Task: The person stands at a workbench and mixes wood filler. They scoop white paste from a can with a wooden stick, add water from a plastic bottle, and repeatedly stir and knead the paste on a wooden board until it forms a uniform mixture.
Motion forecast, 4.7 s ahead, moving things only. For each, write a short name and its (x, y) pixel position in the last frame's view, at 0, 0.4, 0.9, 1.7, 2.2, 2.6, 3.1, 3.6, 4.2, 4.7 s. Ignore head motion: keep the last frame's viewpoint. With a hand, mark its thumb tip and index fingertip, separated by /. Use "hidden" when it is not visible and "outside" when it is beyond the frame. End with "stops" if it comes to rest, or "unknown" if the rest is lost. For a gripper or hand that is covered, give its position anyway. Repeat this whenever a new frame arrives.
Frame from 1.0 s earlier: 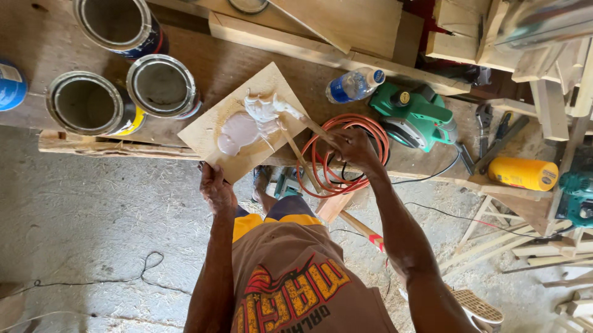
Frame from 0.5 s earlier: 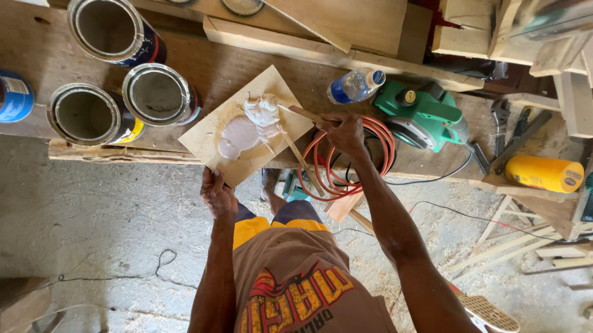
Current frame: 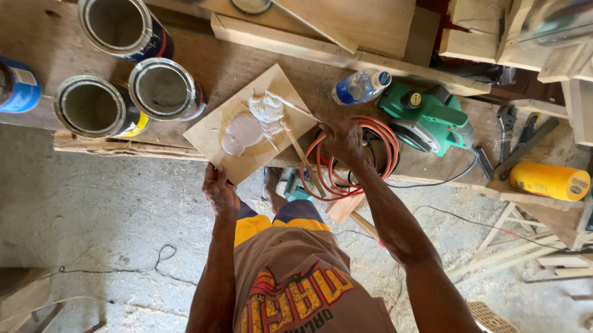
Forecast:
wide flat wooden mixing stick: (308, 114) (309, 112) (308, 113) (275, 134) (245, 151) (235, 156) (237, 165) (250, 163) (247, 163) (239, 167)
thin wooden mixing stick: (303, 158) (303, 158) (303, 158) (303, 158) (288, 146) (292, 150) (308, 161) stops
clear plastic water bottle with blue label: (359, 88) (359, 88) (359, 88) (359, 88) (359, 88) (359, 88) (350, 88) (339, 119) (342, 116) (337, 88)
left hand: (222, 167)/(218, 156) (222, 167)/(218, 156) (224, 166)/(220, 155) (276, 134)/(277, 142) (247, 146)/(250, 152) (232, 160)/(236, 165) (234, 165)/(240, 173) (249, 161)/(253, 175) (251, 165)/(247, 163) (241, 163)/(245, 174)
right hand: (320, 124)/(319, 115) (318, 121)/(320, 109) (325, 128)/(315, 116) (277, 168)/(279, 147) (292, 149)/(294, 149) (291, 144)/(296, 139) (327, 88)/(352, 67) (325, 132)/(308, 107) (329, 132)/(317, 106) (323, 98)/(336, 72)

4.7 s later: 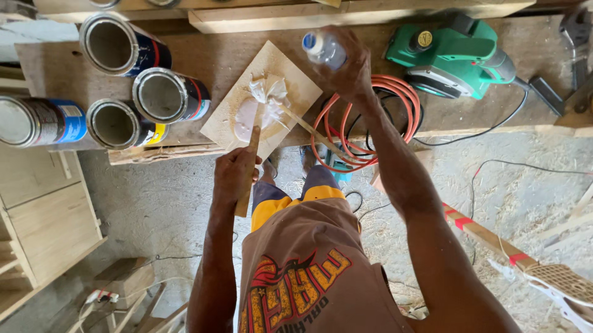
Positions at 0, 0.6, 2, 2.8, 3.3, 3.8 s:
wide flat wooden mixing stick: (251, 154) (247, 153) (245, 158) (237, 160) stops
thin wooden mixing stick: (314, 133) (314, 133) (289, 134) (284, 137) (280, 145) (292, 132)
clear plastic water bottle with blue label: (327, 51) (338, 39) stops
left hand: (251, 149)/(258, 159) (244, 150)/(252, 156) (245, 149)/(251, 163) (233, 149)/(248, 152) stops
right hand: (320, 65)/(326, 34) (328, 69)/(349, 46) (296, 141)/(290, 131) (293, 142)/(289, 132) (284, 148)/(282, 136) (286, 150)/(283, 137)

